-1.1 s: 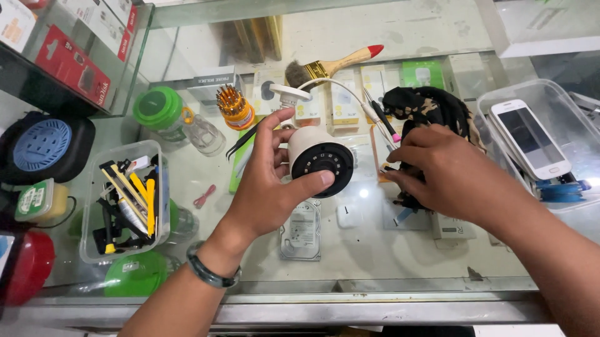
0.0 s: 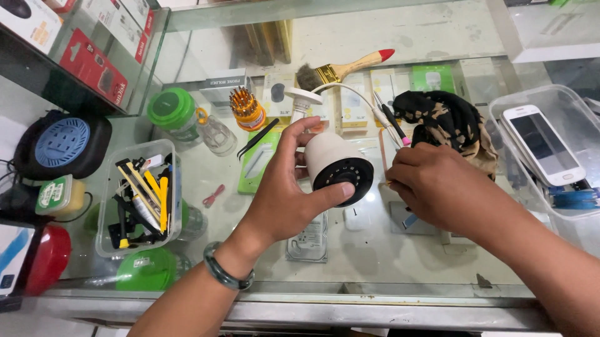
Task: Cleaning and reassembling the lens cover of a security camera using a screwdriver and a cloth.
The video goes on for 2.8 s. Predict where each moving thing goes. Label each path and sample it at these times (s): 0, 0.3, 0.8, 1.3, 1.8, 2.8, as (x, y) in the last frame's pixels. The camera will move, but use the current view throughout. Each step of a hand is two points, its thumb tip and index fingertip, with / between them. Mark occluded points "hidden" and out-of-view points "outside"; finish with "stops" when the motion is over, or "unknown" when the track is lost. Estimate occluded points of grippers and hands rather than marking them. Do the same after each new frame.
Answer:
left hand: (350, 188)/(321, 125) (349, 184)/(322, 127) (344, 178)/(318, 124) (342, 177)/(317, 124) (340, 175)/(315, 123) (353, 185)/(329, 132)
right hand: (394, 184)/(391, 184) (395, 186)/(400, 189) (402, 182)/(408, 189) (397, 187)/(400, 187) (390, 178)/(388, 170) (383, 182)/(380, 174)

